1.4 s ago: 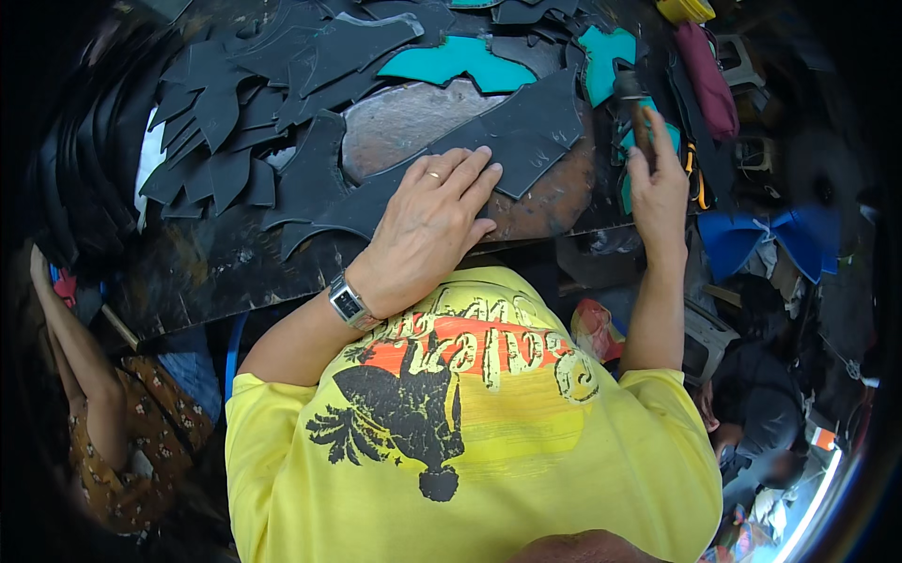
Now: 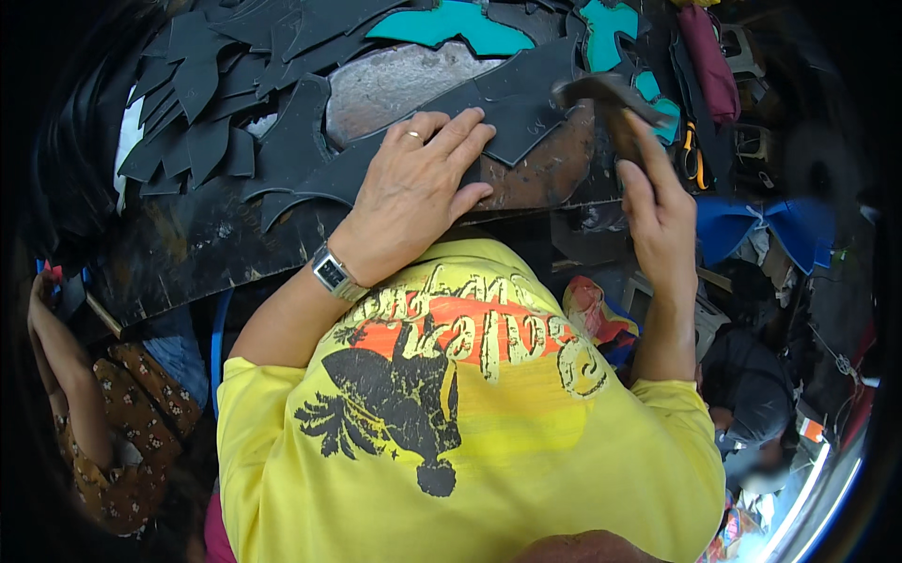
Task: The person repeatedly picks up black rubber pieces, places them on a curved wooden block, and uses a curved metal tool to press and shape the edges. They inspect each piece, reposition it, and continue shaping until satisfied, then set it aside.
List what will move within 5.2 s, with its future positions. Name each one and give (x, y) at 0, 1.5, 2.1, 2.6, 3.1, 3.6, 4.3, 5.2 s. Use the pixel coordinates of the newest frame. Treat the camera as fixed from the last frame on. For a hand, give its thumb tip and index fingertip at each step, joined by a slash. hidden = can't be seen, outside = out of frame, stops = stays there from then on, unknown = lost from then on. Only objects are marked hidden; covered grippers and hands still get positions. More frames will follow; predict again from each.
hammer with wooden handle: (617, 113) (489, 112) (500, 140) (528, 173) (533, 186) (523, 159) (532, 119) (592, 95)
long joined black rubber piece: (479, 120) (432, 148) (422, 142) (412, 148) (412, 146) (411, 144) (423, 144) (421, 101)
left hand: (479, 188)/(488, 128) (382, 214)/(377, 166) (387, 198)/(381, 147) (382, 203)/(384, 144) (379, 200)/(380, 147) (378, 201)/(376, 154) (390, 208)/(384, 154) (392, 150)/(366, 116)
right hand: (623, 161)/(637, 114) (518, 160)/(507, 107) (521, 183)/(521, 146) (510, 220)/(501, 169) (532, 237)/(515, 182) (503, 214)/(496, 162) (541, 187)/(543, 132) (587, 135)/(604, 109)

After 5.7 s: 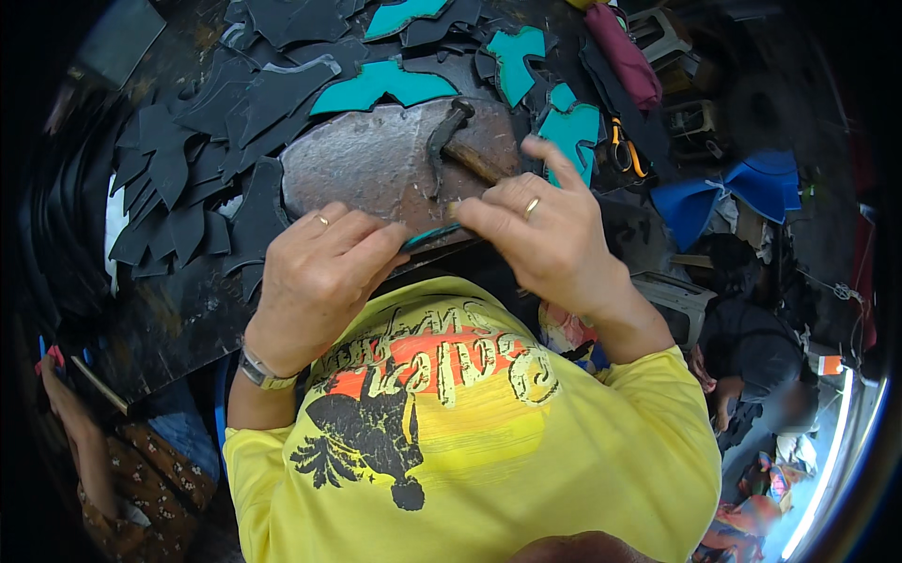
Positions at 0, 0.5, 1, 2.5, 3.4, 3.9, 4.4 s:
long joined black rubber piece: (430, 236) (617, 99) hidden hidden hidden hidden hidden
curved black rubber piece: (259, 208) (259, 208) (255, 222) (242, 208) (231, 232) (402, 168) (362, 176)
curved black rubber piece: hidden hidden hidden (280, 272) (280, 272) (304, 291) (290, 284)
left hand: (387, 260)/(401, 229) (284, 257)/(262, 217) (289, 252)/(229, 210) (221, 209)/(219, 198) (213, 229)/(208, 220) (306, 297)/(252, 249) (269, 263)/(267, 253)
right hand: (489, 229)/(461, 211) (645, 98)/(670, 71) (483, 166)/(468, 105) (334, 208)/(323, 120) (297, 207)/(288, 130) (430, 159)/(434, 77) (400, 170)/(403, 103)

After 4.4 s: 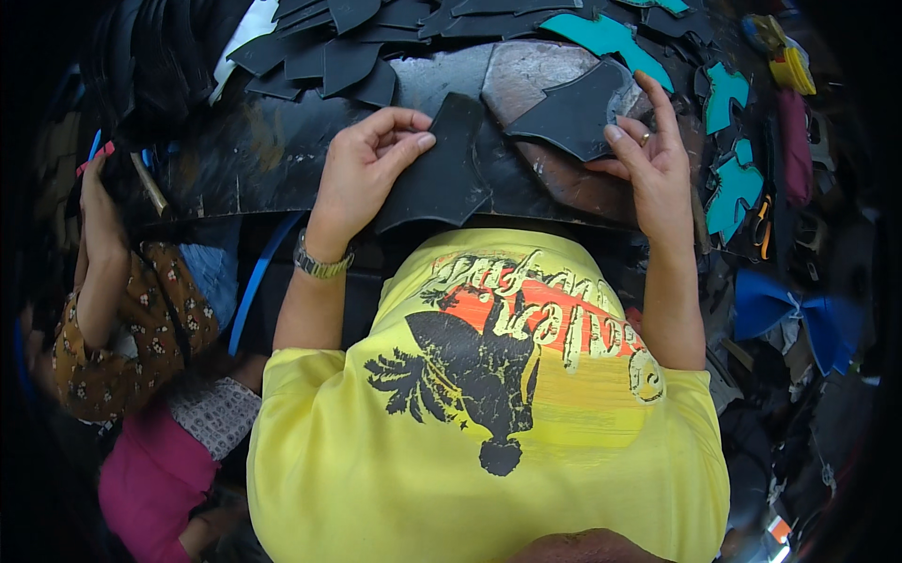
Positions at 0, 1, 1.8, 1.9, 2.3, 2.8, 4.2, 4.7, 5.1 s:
curved black rubber piece: (578, 113) (573, 117) (573, 117) (573, 117) (574, 115) (544, 86) (553, 88) (576, 65) (576, 65)
curved black rubber piece: (440, 172) (459, 151) (489, 159) (524, 170) (612, 172) (598, 182) (574, 178) (589, 183) (578, 186)
left hand: (425, 140)/(425, 129) (447, 115)/(449, 107) (480, 120)/(489, 111) (508, 135)/(516, 128) (538, 131)/(545, 79) (504, 75)/(514, 46) (513, 88)/(510, 58) (571, 226)/(592, 178) (563, 239)/(587, 182)
right hand: (608, 129)/(632, 72) (681, 171)/(699, 135) (586, 160)/(604, 96) (588, 165)/(608, 96) (665, 175)/(684, 120) (656, 181)/(669, 130) (673, 165)/(693, 143) (675, 165)/(699, 133) (708, 120)/(731, 89)

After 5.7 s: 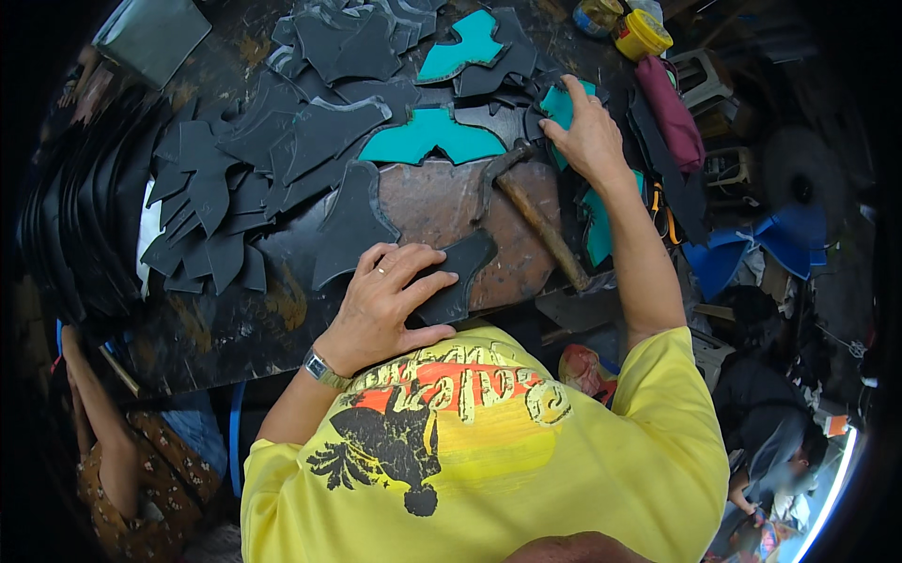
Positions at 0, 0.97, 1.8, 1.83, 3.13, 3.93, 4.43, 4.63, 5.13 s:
curved black rubber piece: (352, 225) (343, 230) (304, 279) (303, 281) (352, 299) (370, 305) (508, 90) (600, 43) (610, 65)
curved black rubber piece: (451, 279) (423, 287) (432, 290) (433, 291) (414, 239) (380, 282) (511, 80) (599, 39) (610, 62)
left hand: (448, 330)/(448, 279) (359, 256)/(342, 219) (290, 266)/(277, 238) (291, 267)/(278, 237) (327, 264)/(328, 224) (352, 270)/(341, 227) (346, 271)/(331, 234) (359, 283)/(354, 259) (366, 284)/(365, 274)
right hand: (545, 122)/(568, 78) (456, 285)/(411, 226) (462, 281)/(422, 238) (464, 275)/(424, 234) (456, 194)/(423, 138) (399, 240)/(358, 202) (557, 104)/(552, 51) (616, 55)/(621, 27) (504, 56)/(512, 14)

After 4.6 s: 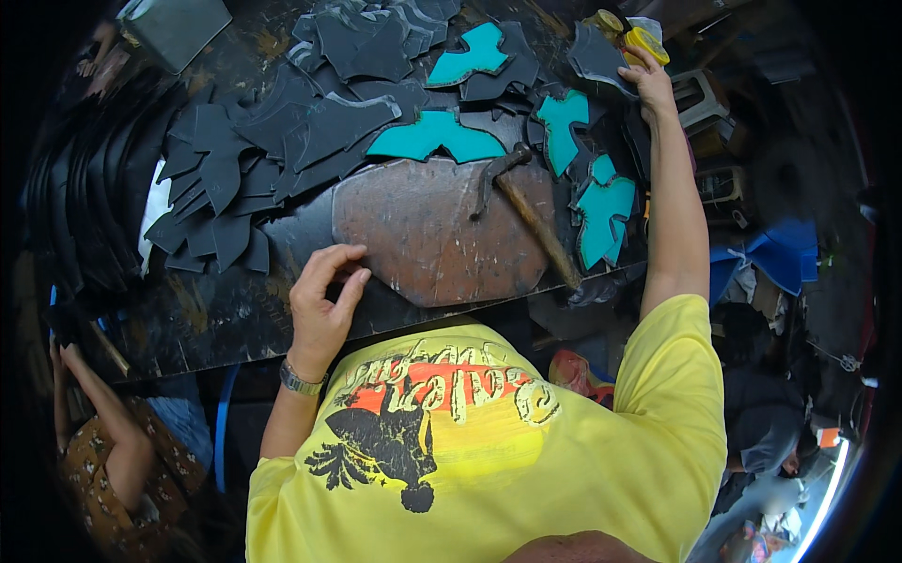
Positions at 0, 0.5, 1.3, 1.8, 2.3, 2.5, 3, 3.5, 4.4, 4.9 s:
curved black rubber piece: (599, 59) (607, 78) stops
curved black rubber piece: (599, 55) (607, 75) stops
teal and black winged piece: (471, 56) (471, 56) (467, 41) (603, 30) (575, 174) (603, 111) (606, 44) (522, 43) stops
black winged rubber piece: (505, 77) (505, 77) (505, 77) (505, 77) (505, 64) (510, 63) (505, 48) (454, 46) (496, 65) (486, 58)
left hand: (360, 272)/(357, 248) (366, 274)/(366, 265) (376, 277)/(374, 266) (460, 100)/(443, 74) (507, 74)/(463, 57) (511, 75)/(474, 54) (498, 53)/(475, 40) (433, 50)/(414, 42) (489, 75)/(468, 56) (491, 88)/(462, 57)
right hand: (614, 71)/(620, 44) (509, 67)/(518, 28) (499, 60)/(484, 28) (627, 55)/(634, 23) (603, 182)/(606, 118) (633, 132)/(657, 90) (615, 57)/(634, 25) (545, 48)/(525, 17) (515, 66)/(526, 27) (484, 77)/(503, 23)

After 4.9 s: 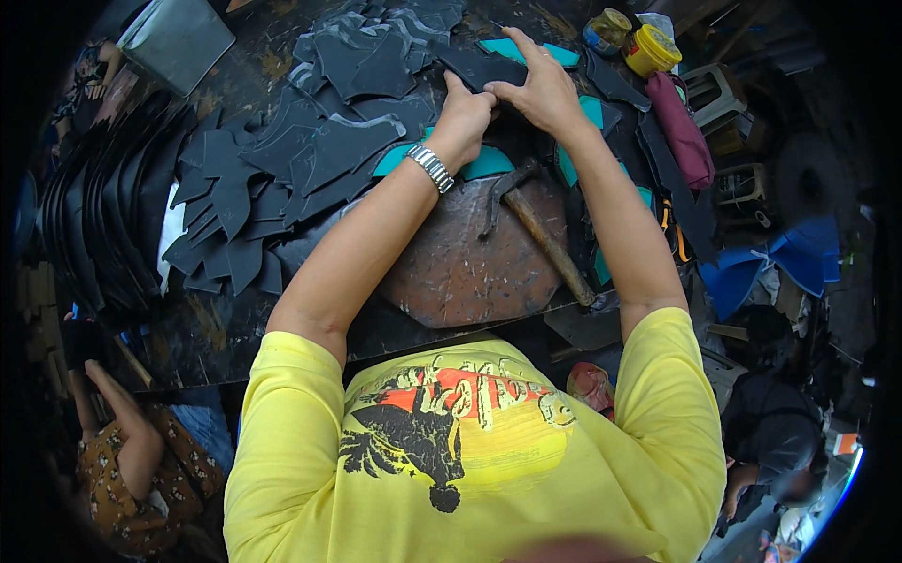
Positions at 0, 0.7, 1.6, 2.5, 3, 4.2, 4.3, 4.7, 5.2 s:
hammer with wooden handle: (537, 229) (537, 229) (537, 229) (535, 226) (579, 204) (637, 179) stops
black winged rubber piece: (486, 70) (517, 35) (515, 40) (457, 248) (439, 259) (454, 321) (463, 318) (452, 339) (469, 328)
curved black rubber piece: hidden hidden hidden (495, 107) (495, 107) (522, 222) (524, 239) (503, 240) (501, 240)
left hand: (498, 98)/(468, 66) (478, 121)/(452, 92) (470, 47)/(449, 27) (446, 261)/(445, 235) (418, 250)/(418, 229) (438, 290)/(437, 273) (444, 289)/(443, 274) (435, 317)/(429, 304) (453, 300)/(444, 283)
right hand: (491, 87)/(505, 29) (535, 69)/(572, 13) (554, 90)/(599, 27) (526, 267)/(536, 180) (593, 220)/(593, 168) (557, 176)/(533, 129) (542, 196)/(515, 154) (537, 267)/(524, 231) (518, 307)/(509, 244)

